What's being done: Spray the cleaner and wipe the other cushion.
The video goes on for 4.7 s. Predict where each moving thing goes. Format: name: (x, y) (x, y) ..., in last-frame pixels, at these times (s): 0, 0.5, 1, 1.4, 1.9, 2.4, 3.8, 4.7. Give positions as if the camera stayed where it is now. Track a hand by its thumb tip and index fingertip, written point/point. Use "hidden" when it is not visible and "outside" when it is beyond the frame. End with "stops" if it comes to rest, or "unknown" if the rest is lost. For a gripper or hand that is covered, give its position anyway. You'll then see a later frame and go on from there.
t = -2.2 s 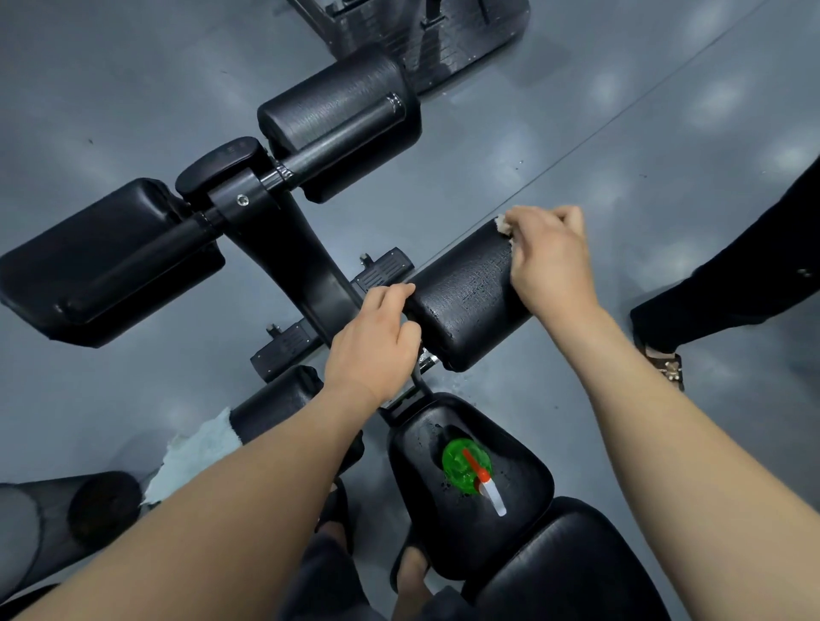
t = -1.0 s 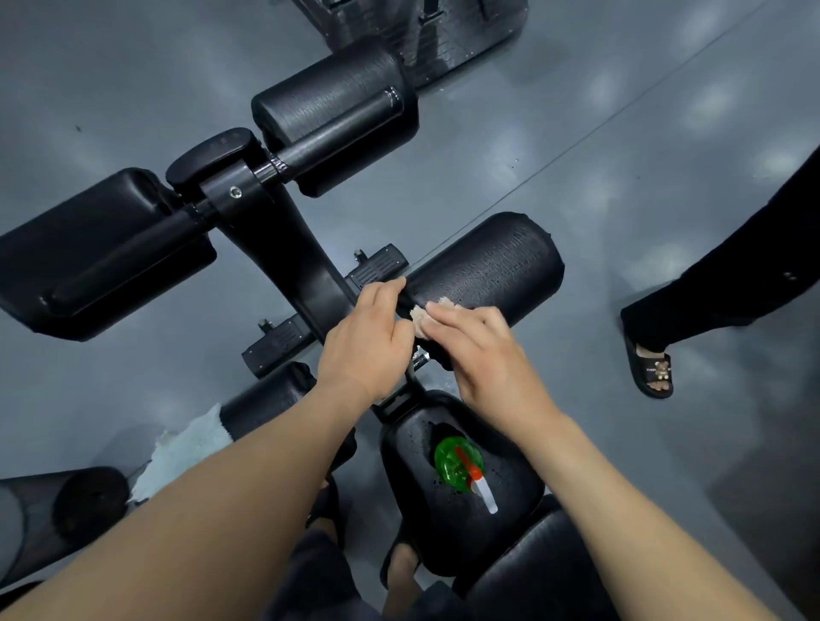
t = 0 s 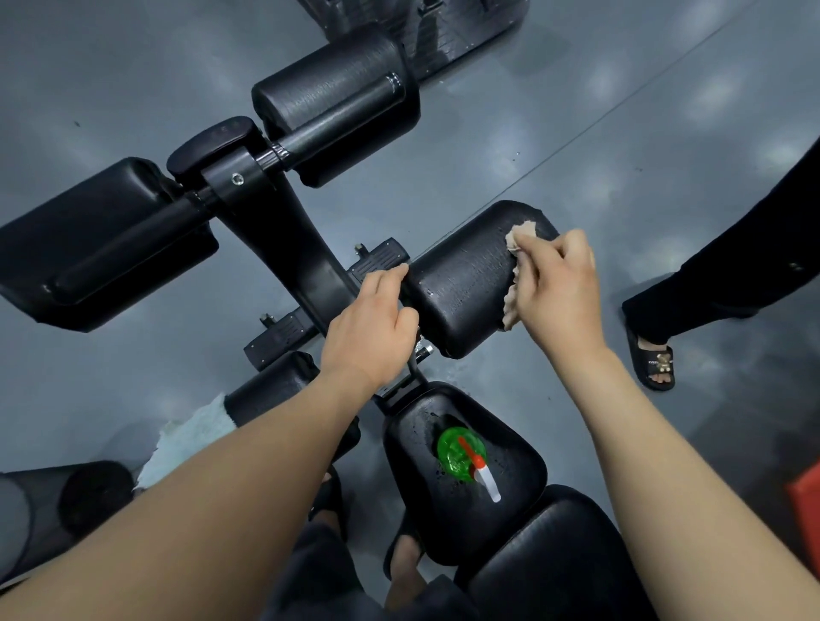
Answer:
beige wiping cloth: (515, 266) (512, 292) (474, 282) (510, 233) (518, 222) (509, 225) (467, 272) (446, 298)
right hand: (522, 256)/(508, 238) (526, 306)/(514, 262) (467, 309)/(471, 288) (514, 252)/(500, 241) (536, 231)/(524, 221) (524, 236)/(505, 228) (490, 286)/(467, 282) (470, 313)/(448, 307)

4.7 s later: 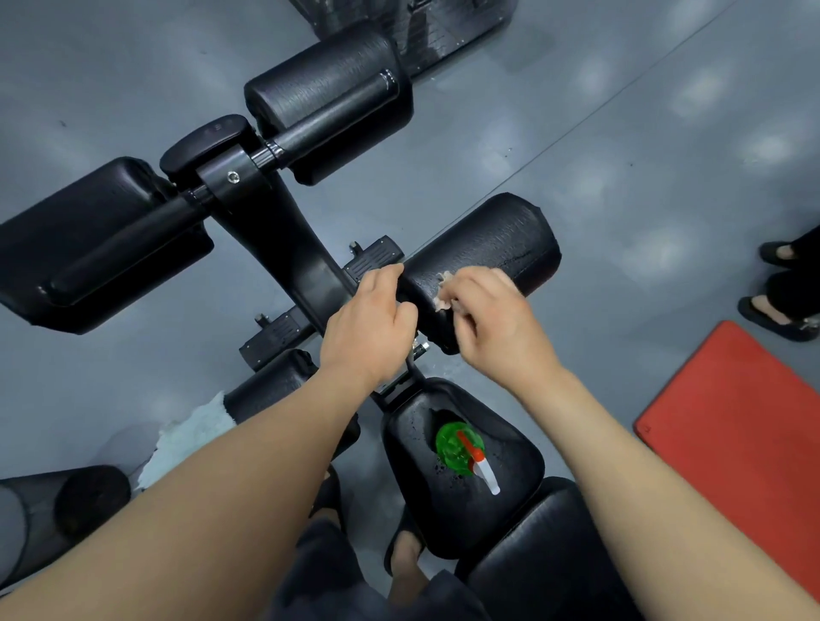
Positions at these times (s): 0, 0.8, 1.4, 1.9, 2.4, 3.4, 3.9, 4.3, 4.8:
beige wiping cloth: (443, 292) (491, 215) (467, 320) (464, 393) (442, 401) (424, 401) (418, 422) stops
pale blue-green cloth: (187, 437) (187, 437) (187, 437) (187, 437) (187, 437) (187, 437) (187, 437) (245, 449) (354, 416)
left hand: (397, 299)/(397, 261) (396, 299)/(405, 267) (404, 307)/(399, 266) (393, 382)/(414, 360) (412, 456)/(418, 463) (373, 472)/(382, 473) (312, 473)/(324, 461) (209, 493)/(198, 475) (301, 424)/(306, 429)
right hand: (467, 307)/(445, 301) (510, 218)/(497, 220) (478, 342)/(473, 344) (490, 394)/(488, 407) (468, 413)/(467, 421) (429, 427)/(423, 410) (382, 414)/(375, 426) (295, 462)/(281, 449) (365, 433)/(371, 437)

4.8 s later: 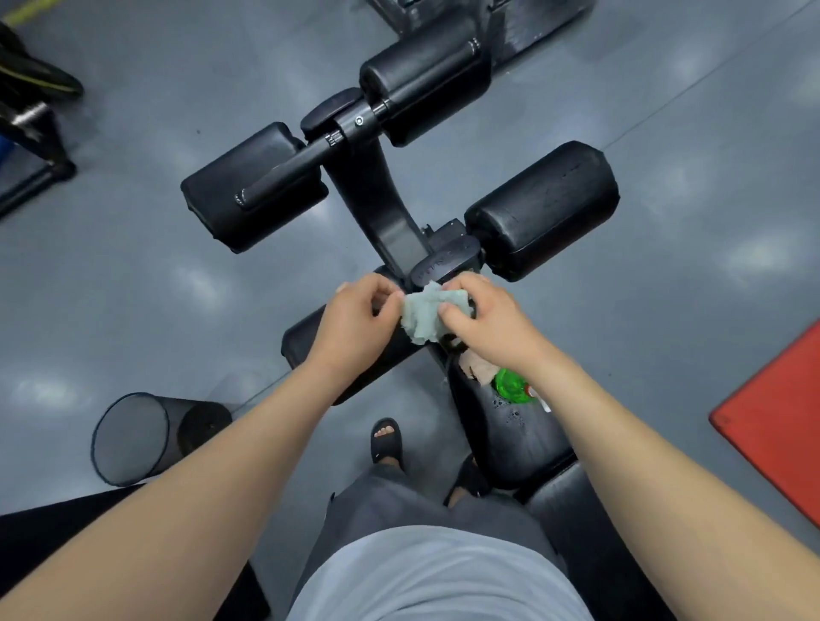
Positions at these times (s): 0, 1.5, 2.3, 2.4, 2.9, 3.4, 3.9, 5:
pale blue-green cloth: (432, 311) (559, 188) (563, 185) (546, 202) (590, 164) (538, 202) (574, 161) (511, 234)
left hand: (397, 295)/(401, 300) (515, 262)/(476, 202) (515, 261)/(476, 199) (515, 261)/(476, 197) (516, 253)/(479, 186) (518, 256)/(482, 192) stops
right hand: (443, 306)/(447, 309) (563, 210)/(552, 188) (562, 212)/(554, 183) (550, 235)/(536, 199) (599, 180)/(589, 158) (527, 232)/(522, 202) (576, 186)/(558, 177) (539, 259)/(503, 240)

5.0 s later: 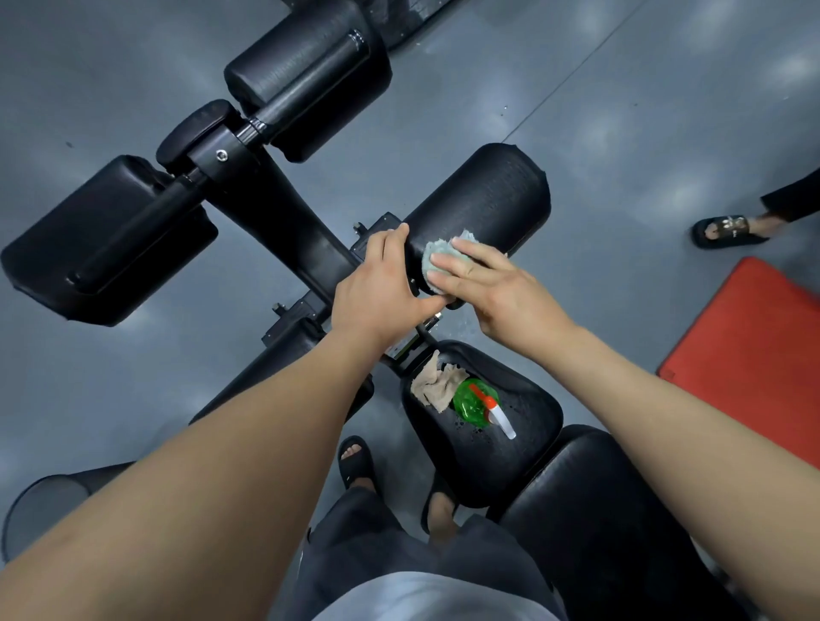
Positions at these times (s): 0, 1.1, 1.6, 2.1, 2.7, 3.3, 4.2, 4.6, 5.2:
pale blue-green cloth: (443, 259) (507, 213) (474, 253) (514, 179) (505, 170) (483, 198) (524, 169) (528, 191) (497, 169)
right hand: (478, 290)/(434, 273) (514, 206)/(516, 203) (478, 237)/(493, 244) (526, 151)/(530, 166) (510, 182)/(501, 176) (475, 214)/(470, 196) (536, 170)/(527, 149) (532, 210)/(532, 179) (516, 195)/(496, 174)

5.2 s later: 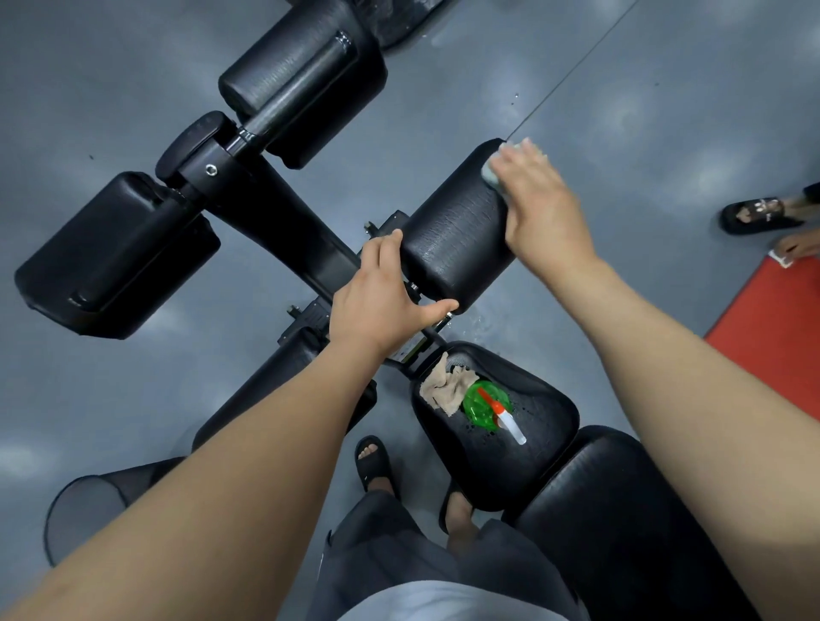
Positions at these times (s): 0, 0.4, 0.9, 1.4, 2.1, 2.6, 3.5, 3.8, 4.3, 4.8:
pale blue-green cloth: (496, 166) (519, 161) (444, 218) (493, 150) (525, 162) (441, 259) (524, 155) (458, 212) (460, 215) (483, 185)
left hand: (458, 301)/(394, 230) (454, 299)/(392, 223) (453, 298)/(391, 228) (455, 299)/(393, 229) (455, 300)/(395, 228) (455, 300)/(395, 231) (440, 287)/(389, 225) (441, 288)/(393, 232) (446, 294)/(393, 228) (448, 298)/(395, 233)
right hand: (516, 194)/(495, 172) (532, 173)/(517, 150) (461, 252)/(439, 226) (511, 170)/(495, 143) (533, 182)/(524, 154) (474, 277)/(441, 264) (536, 174)/(517, 155) (476, 237)/(453, 214) (476, 237)/(449, 213) (492, 212)/(471, 183)

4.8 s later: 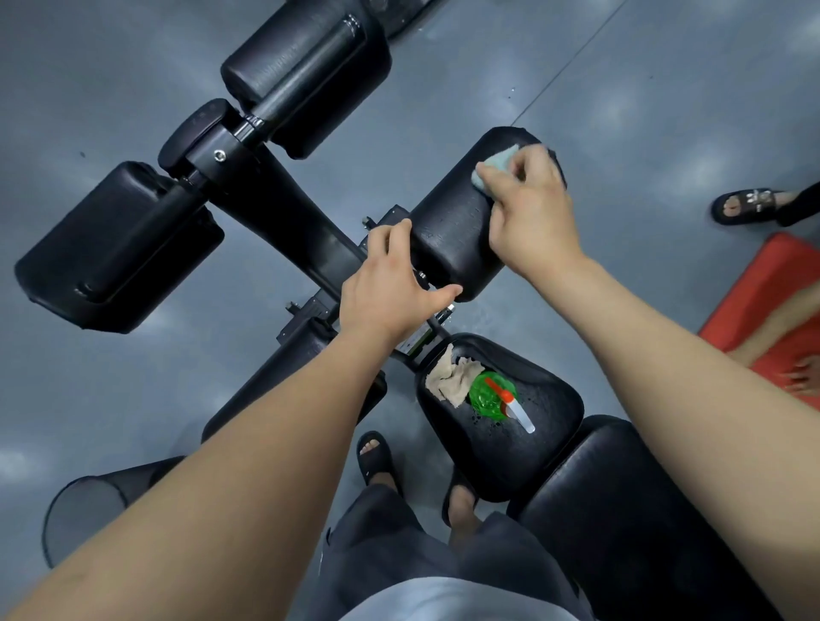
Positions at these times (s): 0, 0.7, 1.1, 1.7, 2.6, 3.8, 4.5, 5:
pale blue-green cloth: (493, 170) (483, 185) (518, 132) (476, 208) (509, 150) (515, 164) (507, 156) (507, 148)
right hand: (503, 198)/(481, 169) (491, 222)/(471, 187) (528, 141)/(514, 129) (504, 198)/(480, 196) (511, 150)/(513, 141) (517, 157)/(510, 133) (523, 147)/(519, 132) (514, 142)/(513, 135)

